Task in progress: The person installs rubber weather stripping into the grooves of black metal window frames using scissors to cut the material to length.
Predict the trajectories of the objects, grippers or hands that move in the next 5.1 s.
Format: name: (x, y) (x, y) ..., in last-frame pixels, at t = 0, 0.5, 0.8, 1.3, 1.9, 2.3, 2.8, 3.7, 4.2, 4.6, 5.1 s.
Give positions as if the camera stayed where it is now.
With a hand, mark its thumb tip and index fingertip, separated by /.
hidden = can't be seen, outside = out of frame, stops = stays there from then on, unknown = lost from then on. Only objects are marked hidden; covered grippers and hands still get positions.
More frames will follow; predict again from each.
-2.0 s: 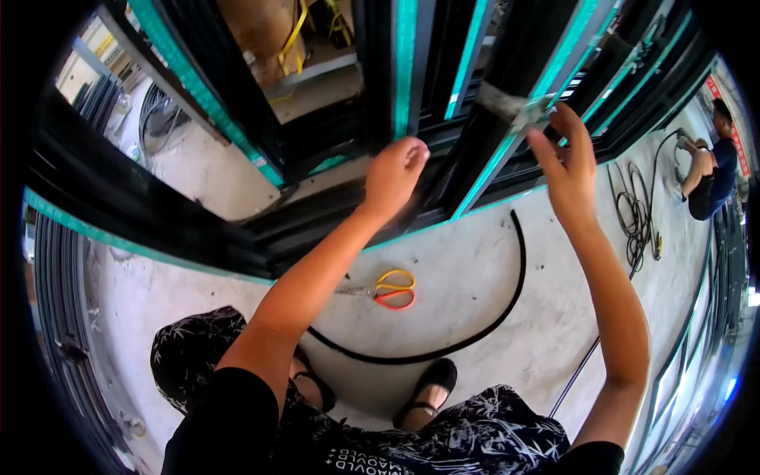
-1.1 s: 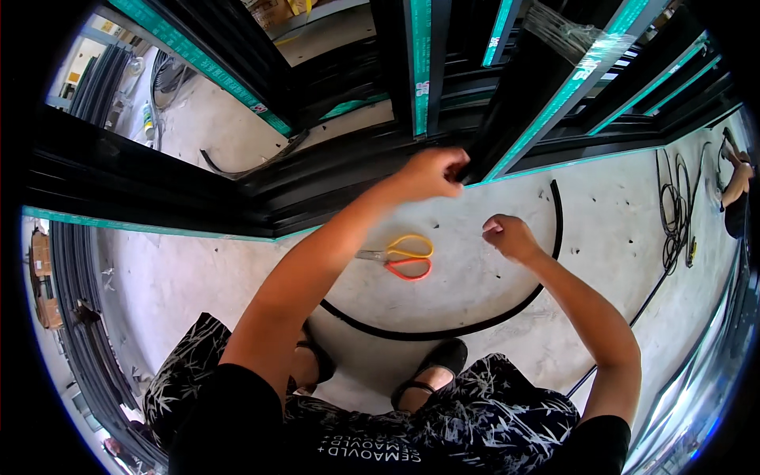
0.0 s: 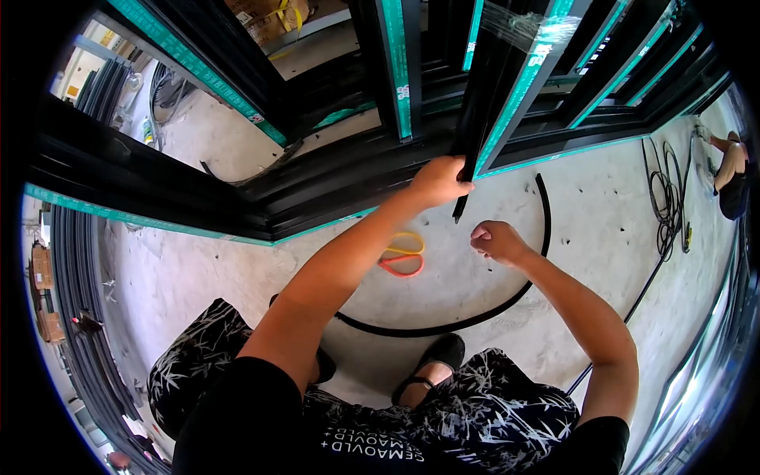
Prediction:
black rubber weather strip: (464, 178) (466, 165) (472, 98) (489, 77) (450, 154) (462, 160) (423, 127) (437, 139) (435, 139) (435, 138) (460, 140)
left hand: (470, 188)/(464, 176) (483, 144)/(471, 134) (493, 81)/(490, 80) (494, 76)/(490, 71) (454, 161)/(444, 148) (464, 177)/(458, 169) (451, 149)/(449, 140) (457, 157)/(455, 151) (456, 158)/(454, 153) (457, 158)/(457, 152) (465, 158)/(458, 153)
right hand: (473, 242)/(475, 241) (475, 211)/(481, 199) (463, 152)/(469, 143) (454, 141)/(468, 134) (462, 120)/(475, 133) (468, 135)/(481, 141) (492, 140)/(492, 134) (469, 181)/(495, 157) (460, 177)/(492, 157) (461, 173)/(492, 158) (464, 174)/(490, 168)

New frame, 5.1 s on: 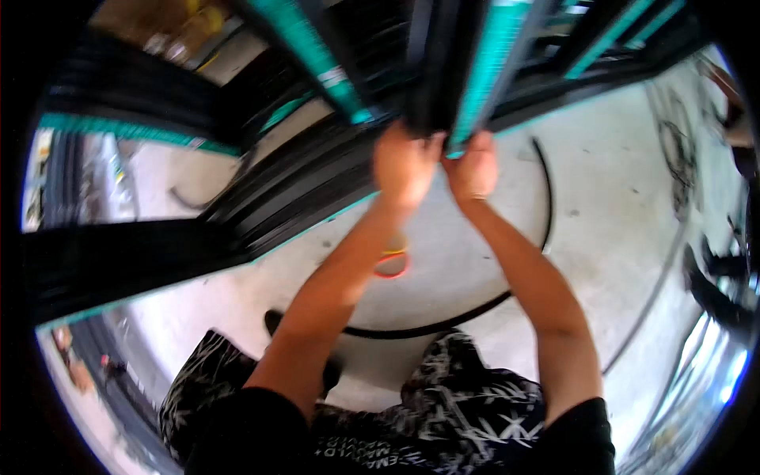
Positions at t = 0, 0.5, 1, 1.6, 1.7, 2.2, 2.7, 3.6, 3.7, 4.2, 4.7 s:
black rubber weather strip: (419, 113) (370, 123) (397, 115) (396, 116) (396, 117) (393, 106) (401, 107) (410, 99) (412, 98) (412, 99) (412, 92)
left hand: (430, 134)/(421, 130) (414, 140)/(410, 131) (421, 137)/(415, 132) (426, 135)/(416, 128) (425, 135)/(417, 128) (408, 127)/(410, 121) (414, 127)/(416, 121) (418, 117)/(413, 115) (416, 121)/(412, 118) (417, 119)/(419, 115) (419, 104)/(416, 102)
right hand: (436, 149)/(466, 136) (421, 148)/(447, 131) (430, 144)/(465, 121) (428, 142)/(464, 120) (429, 142)/(465, 120) (426, 141)/(467, 120) (432, 141)/(462, 128) (432, 133)/(464, 122) (433, 132)/(466, 122) (433, 126)/(465, 116) (433, 122)/(470, 109)

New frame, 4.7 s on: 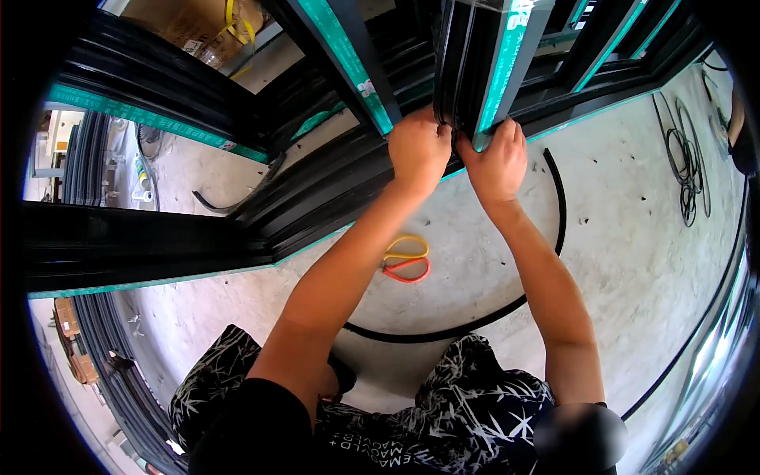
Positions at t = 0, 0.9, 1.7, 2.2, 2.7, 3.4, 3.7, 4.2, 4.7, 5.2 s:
black rubber weather strip: (445, 104) (452, 93) (450, 84) (455, 71) (461, 69) (460, 42) (457, 30) (452, 29) (456, 59) (440, 58)
left hand: (452, 115)/(449, 114) (453, 102)/(451, 99) (452, 100)/(447, 85) (452, 79)/(454, 72) (456, 79)/(454, 72) (465, 56)/(453, 51) (453, 39)/(446, 35) (452, 49)/(443, 41) (459, 88)/(437, 70) (444, 86)/(443, 66)
right hand: (462, 134)/(496, 123) (460, 124)/(501, 111) (464, 115)/(502, 102) (467, 108)/(507, 92) (471, 97)/(514, 93) (471, 95)/(513, 88) (469, 93)/(512, 81) (470, 99)/(516, 64) (470, 90)/(519, 60) (462, 85)/(508, 63)

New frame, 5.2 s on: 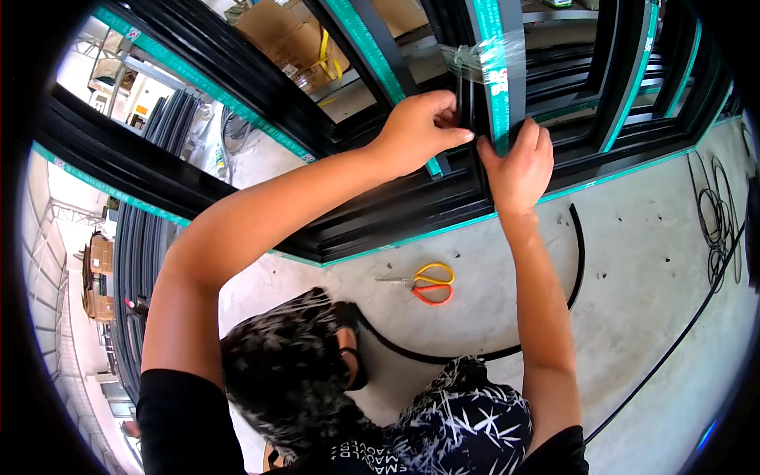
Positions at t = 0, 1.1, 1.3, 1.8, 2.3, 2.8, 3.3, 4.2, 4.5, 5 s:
black rubber weather strip: (465, 116) (482, 129) (483, 121) (485, 104) (486, 108) (477, 79) (484, 75) (483, 92) (477, 96) (484, 135)
left hand: (467, 137)/(468, 122) (478, 150)/(470, 133) (482, 137)/(473, 120) (474, 114)/(473, 109) (476, 116)/(475, 106) (450, 49)/(449, 35) (469, 43)/(462, 44) (469, 36)/(465, 29) (449, 47)/(456, 40) (475, 150)/(480, 131)
right hand: (487, 139)/(521, 121) (502, 189)/(524, 176) (493, 135)/(507, 133) (484, 113)/(489, 118) (492, 118)/(496, 115) (475, 131)/(493, 126) (479, 115)/(485, 116) (470, 147)/(491, 141) (480, 149)/(494, 138) (508, 210)/(510, 205)

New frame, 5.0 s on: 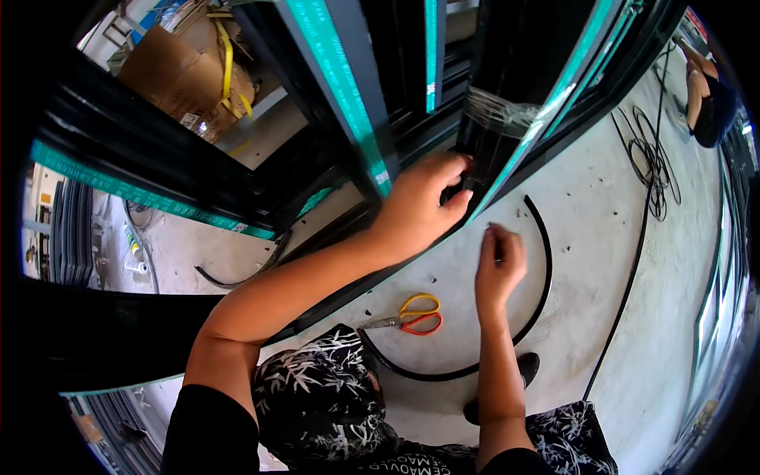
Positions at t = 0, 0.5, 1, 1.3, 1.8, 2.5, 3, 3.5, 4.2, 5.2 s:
scissors with yellow and orange handles: (405, 318) (407, 318) (405, 329) (412, 332) (418, 323) (434, 320) (449, 302) (435, 295) (438, 300) (466, 288)
black rubber weather strip: (473, 172) (465, 172) (465, 170) (458, 192) (451, 202) (439, 223) (441, 209) (424, 215) (417, 219) (406, 222)
left hand: (466, 191)/(467, 168) (464, 198)/(468, 184) (466, 184)/(465, 196) (465, 215)/(465, 214) (459, 238)/(461, 222) (439, 258)/(441, 250) (448, 234)/(449, 227) (442, 229)/(440, 229) (440, 236)/(438, 236) (424, 239)/(428, 244)
right hand: (492, 233)/(493, 228) (413, 324)/(409, 311) (417, 341)/(415, 331) (416, 341)/(422, 331) (418, 336)/(428, 329) (422, 331)/(428, 338) (437, 304)/(433, 315) (428, 294)/(411, 300) (428, 295)/(418, 311) (458, 304)/(485, 282)

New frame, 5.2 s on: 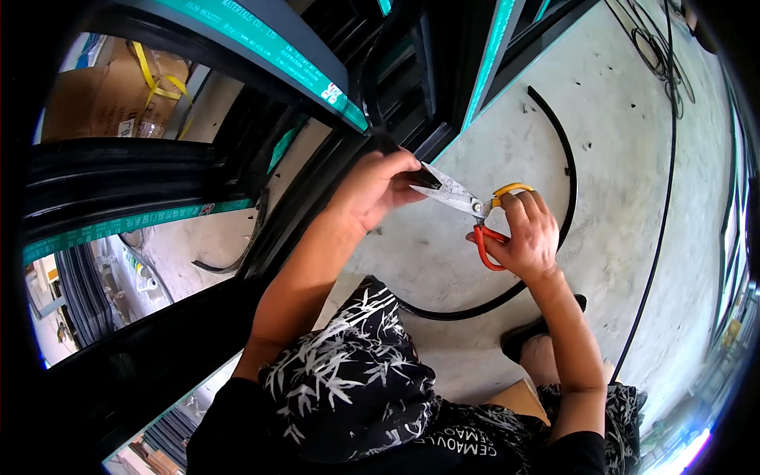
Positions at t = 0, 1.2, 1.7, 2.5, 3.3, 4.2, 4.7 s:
scissors with yellow and orange handles: (480, 211) (525, 192) stops
black rubber weather strip: (386, 142) (396, 152) (403, 114) (401, 119) (424, 112) (423, 110) (423, 97)
left hand: (413, 159)/(420, 164) (424, 171)/(423, 170) (421, 126)/(413, 116) (424, 123)/(424, 114) (439, 121)/(435, 114) (441, 115)/(438, 114) (436, 114)/(432, 109)
right hand: (474, 232)/(503, 199) (521, 210)/(535, 205) (451, 179)/(446, 183) (444, 127)/(438, 128) (454, 135)/(480, 110) (450, 124)/(478, 101) (448, 121)/(482, 97)

